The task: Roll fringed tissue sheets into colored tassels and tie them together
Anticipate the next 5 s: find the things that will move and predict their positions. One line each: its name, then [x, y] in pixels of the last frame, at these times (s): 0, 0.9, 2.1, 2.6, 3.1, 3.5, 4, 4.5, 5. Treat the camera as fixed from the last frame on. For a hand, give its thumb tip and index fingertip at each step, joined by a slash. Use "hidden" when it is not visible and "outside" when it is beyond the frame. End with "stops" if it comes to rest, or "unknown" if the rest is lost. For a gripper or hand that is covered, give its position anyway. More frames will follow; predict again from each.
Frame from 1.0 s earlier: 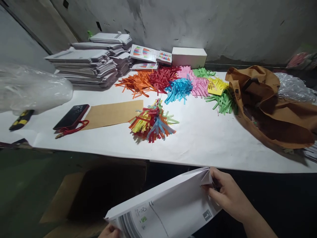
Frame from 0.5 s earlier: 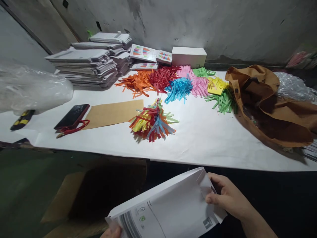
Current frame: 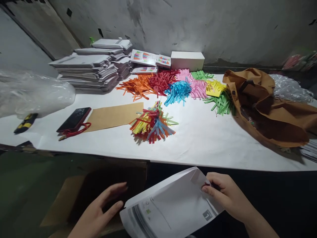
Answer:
white printed packaging box: [171, 206] [173, 216] [162, 213] [147, 209] [73, 201] [72, 183] [69, 183] [85, 199] [88, 198]
multicolored tissue tassel bundle: [152, 124] [152, 124] [152, 124] [152, 124] [152, 124] [165, 108] [170, 115] stops
brown sheet of clear round stickers: [114, 116] [114, 116] [114, 116] [114, 116] [114, 116] [114, 116] [115, 128] [128, 149] [126, 150]
left hand: [128, 201]/[129, 187] [185, 177]/[183, 185] [169, 168]/[157, 180] [157, 180]/[160, 186] [64, 164]/[82, 173] [69, 162]/[79, 177] [66, 161]/[79, 174] [107, 167]/[114, 171] [112, 162]/[121, 163]
right hand: [202, 184]/[209, 194] [189, 184]/[205, 187] [199, 191]/[197, 201] unknown

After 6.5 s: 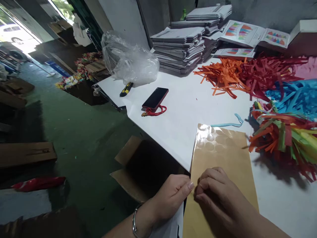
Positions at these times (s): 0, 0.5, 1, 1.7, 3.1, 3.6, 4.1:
white printed packaging box: [171, 228] outside hidden hidden hidden [286, 231] [233, 177]
brown sheet of clear round stickers: [220, 178] [231, 177] stops
clear round sticker: [197, 193] [205, 191] hidden hidden hidden hidden hidden
left hand: [195, 182]/[192, 201] [170, 193]/[175, 195] unknown
right hand: [201, 192]/[201, 202] outside/[211, 211] unknown

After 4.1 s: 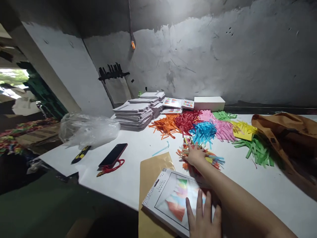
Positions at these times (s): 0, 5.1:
white printed packaging box: [178, 202] outside
left hand: [211, 213]/[216, 207] outside
right hand: [183, 155]/[186, 144] outside

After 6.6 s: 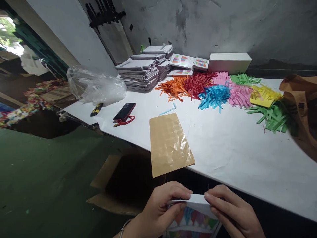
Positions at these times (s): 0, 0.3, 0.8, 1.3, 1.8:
white printed packaging box: [193, 218] [194, 220] [187, 216] [190, 213] [207, 218]
left hand: [183, 205]/[193, 199] [183, 204]/[194, 201] [201, 222]/[190, 177] [189, 208]/[186, 180] [213, 208]/[217, 208]
right hand: [217, 209]/[205, 197] [216, 209]/[204, 199] [209, 213]/[190, 207] unknown

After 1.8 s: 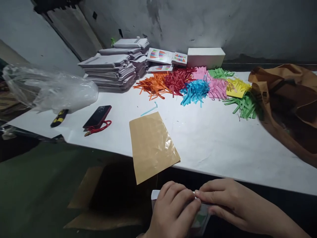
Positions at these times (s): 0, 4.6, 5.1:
white printed packaging box: [191, 217] outside outside
left hand: [195, 206]/[200, 203] outside/[177, 237] [165, 233]/[179, 233]

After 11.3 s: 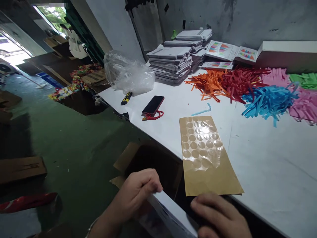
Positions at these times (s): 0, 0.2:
white printed packaging box: [166, 219] [158, 208]
left hand: [161, 179]/[161, 193] [179, 172]/[179, 176]
right hand: [199, 229]/[194, 208] [211, 181]/[205, 175]

